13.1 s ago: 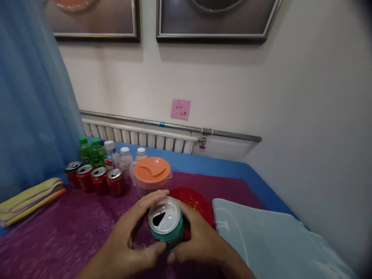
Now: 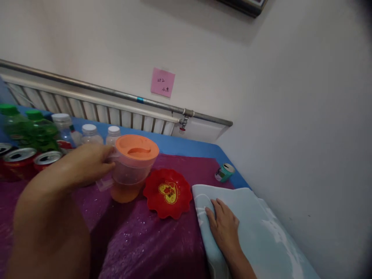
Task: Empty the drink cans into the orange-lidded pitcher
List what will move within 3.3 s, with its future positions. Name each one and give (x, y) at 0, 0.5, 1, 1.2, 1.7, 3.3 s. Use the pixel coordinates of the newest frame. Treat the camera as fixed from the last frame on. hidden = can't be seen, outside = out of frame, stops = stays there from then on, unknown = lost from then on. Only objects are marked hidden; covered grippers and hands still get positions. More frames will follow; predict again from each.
red drink can: hidden hidden (82, 166) (82, 166) (84, 165) (187, 205)

